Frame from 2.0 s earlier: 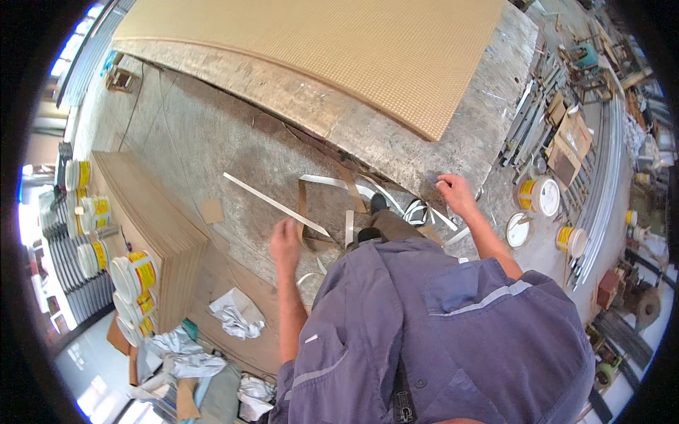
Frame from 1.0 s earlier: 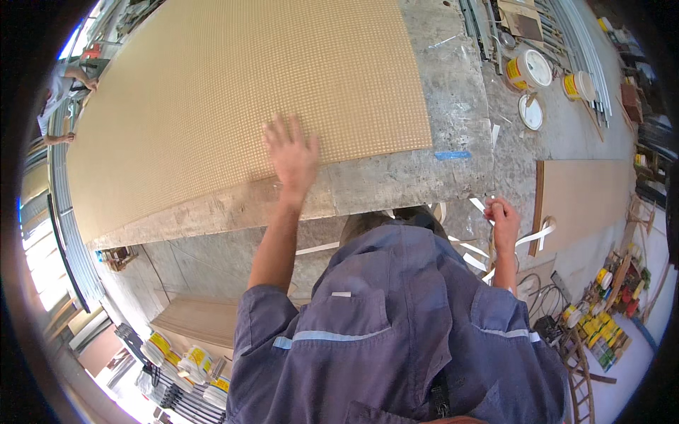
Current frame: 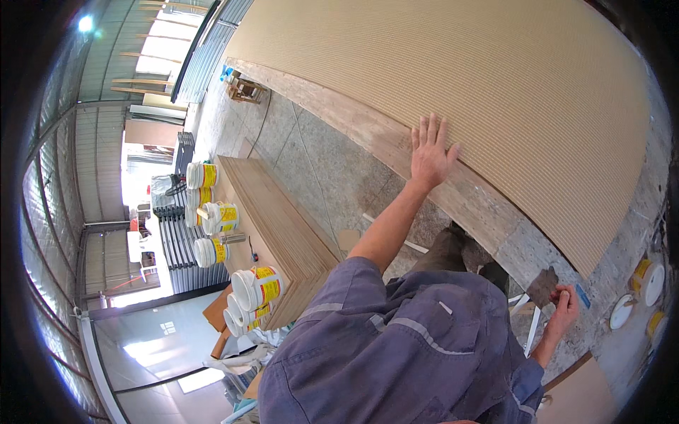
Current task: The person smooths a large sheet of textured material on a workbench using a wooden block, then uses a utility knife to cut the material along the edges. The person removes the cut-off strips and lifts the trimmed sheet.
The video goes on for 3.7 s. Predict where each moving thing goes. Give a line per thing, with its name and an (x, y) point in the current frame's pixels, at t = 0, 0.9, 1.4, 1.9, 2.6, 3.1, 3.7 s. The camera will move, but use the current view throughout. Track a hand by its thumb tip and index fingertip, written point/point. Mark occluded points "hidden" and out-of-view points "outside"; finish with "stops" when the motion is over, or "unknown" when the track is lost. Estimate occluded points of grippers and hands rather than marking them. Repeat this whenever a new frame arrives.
left hand: (458, 146)/(442, 119) (370, 97)/(357, 83) (329, 83)/(326, 70) (292, 71)/(290, 61) (253, 62)/(250, 56) (235, 55)/(234, 51) (227, 59)/(227, 61)
right hand: (566, 291)/(560, 288) (423, 198)/(418, 200) (340, 149)/(341, 154) (296, 107)/(297, 110) (256, 71)/(256, 73) (245, 64)/(246, 66) (248, 72)/(249, 73)

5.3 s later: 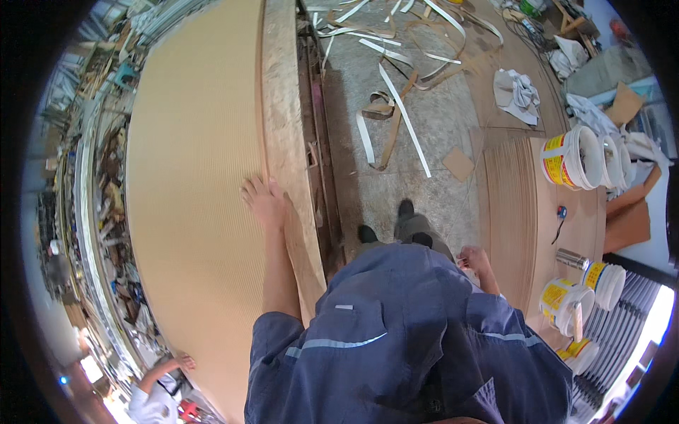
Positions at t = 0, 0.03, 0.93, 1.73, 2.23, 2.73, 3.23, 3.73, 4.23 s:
left hand: (275, 184)/(256, 179) (273, 172)/(254, 168) (242, 131)/(224, 144) (236, 63)/(224, 76) (239, 33)/(224, 44) (248, 23)/(234, 36) (254, 14)/(241, 22) (254, 12)/(242, 23) outside
right hand: (463, 254)/(460, 258) (463, 251)/(460, 254) (485, 111)/(484, 114) (453, 78)/(454, 82) (428, 34)/(429, 38) outside outside outside outside

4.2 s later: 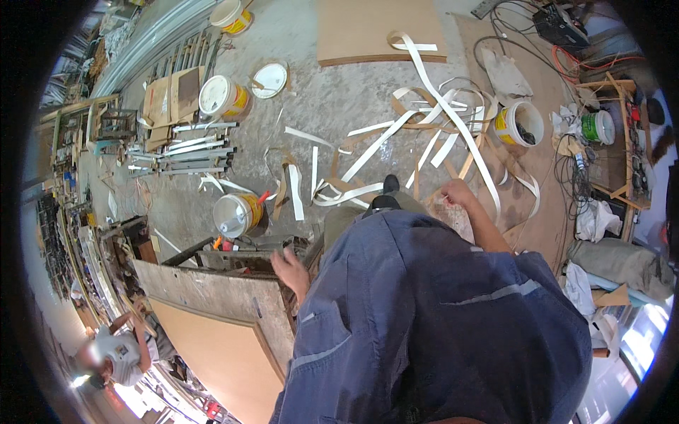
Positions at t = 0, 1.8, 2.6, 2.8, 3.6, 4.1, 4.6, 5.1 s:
large tan textured sheet: (221, 360) (221, 360) (221, 360) (221, 360) (221, 360) (221, 360) (221, 360) (247, 399)
left hand: (286, 250)/(276, 249) (333, 122)/(327, 125) (347, 195)/(349, 201) (412, 242)/(409, 244) (337, 288)/(341, 281) (325, 329)/(325, 320) (288, 373)/(289, 365) (279, 377)/(285, 363)
right hand: (442, 192)/(444, 197) (467, 200)/(469, 203) (467, 128)/(468, 133) (453, 102)/(455, 106) (323, 162)/(328, 162) (255, 264)/(260, 263) (254, 286)/(257, 286) (263, 297)/(264, 294)

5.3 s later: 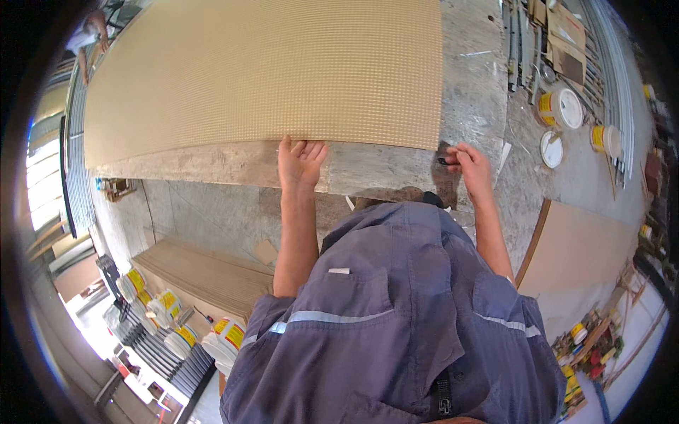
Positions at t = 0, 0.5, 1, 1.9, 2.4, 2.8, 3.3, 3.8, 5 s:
large tan textured sheet: (271, 74) (282, 71) (279, 75) (300, 76) (332, 87) (398, 144) (350, 155) (462, 176) (551, 281)
left hand: (287, 137)/(306, 142) (286, 135)/(305, 140) (283, 137)/(307, 140) (283, 132)/(301, 135) (335, 171)/(345, 172) (370, 191)/(378, 191) (387, 225)/(393, 236) (290, 202)/(285, 181) (458, 256)/(450, 233)
right hand: (461, 154)/(454, 145) (448, 142)/(444, 132) (453, 138)/(447, 136) (442, 125)/(436, 133) (459, 201)/(455, 194) (456, 245)/(445, 228) (429, 240)/(421, 229) (427, 269)/(426, 258) (510, 304)/(513, 294)

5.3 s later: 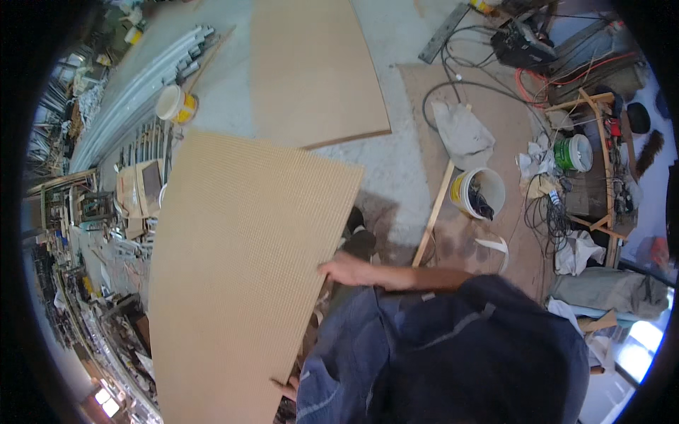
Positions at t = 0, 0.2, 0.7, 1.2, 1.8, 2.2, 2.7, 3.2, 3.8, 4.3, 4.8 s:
large tan textured sheet: (236, 281) (241, 244) (288, 143) (316, 85) (308, 12) outside outside outside outside outside outside
left hand: (270, 375)/(269, 370) (267, 351)/(266, 347) (291, 280)/(280, 288) (316, 200)/(318, 200) (327, 71)/(327, 75) (326, 13)/(326, 17) outside outside outside outside outside
right hand: (317, 273)/(307, 262) (325, 216)/(314, 208) (379, 126)/(367, 126) (419, 60)/(408, 61) outside outside outside outside outside outside outside

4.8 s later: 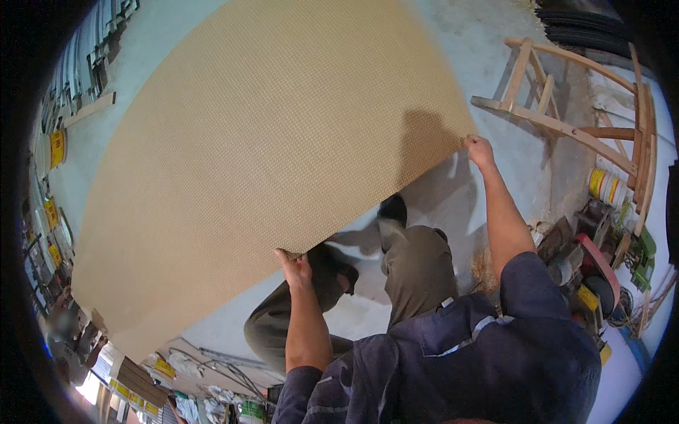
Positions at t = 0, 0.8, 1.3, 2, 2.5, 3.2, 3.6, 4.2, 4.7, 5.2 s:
large tan textured sheet: (265, 143) (283, 130) (279, 130) (269, 154) (277, 144) (276, 149) (282, 150) (249, 171) (281, 147) (284, 146)
left hand: (273, 252)/(282, 242) (291, 235)/(304, 230) (287, 237)/(298, 236) (302, 236)/(306, 248) (291, 235)/(299, 237) (291, 238)/(301, 240) (291, 239)/(303, 241) (311, 221)/(311, 230) (323, 206)/(318, 218) (323, 208)/(319, 221)
right hand: (463, 140)/(466, 143) (468, 114)/(471, 111) (463, 117)/(465, 112) (471, 115)/(471, 111) (472, 113)/(470, 111) (478, 91)/(476, 96) (474, 116)/(472, 128) (477, 121)/(482, 133) (477, 118)/(468, 122) (496, 136)/(491, 136)

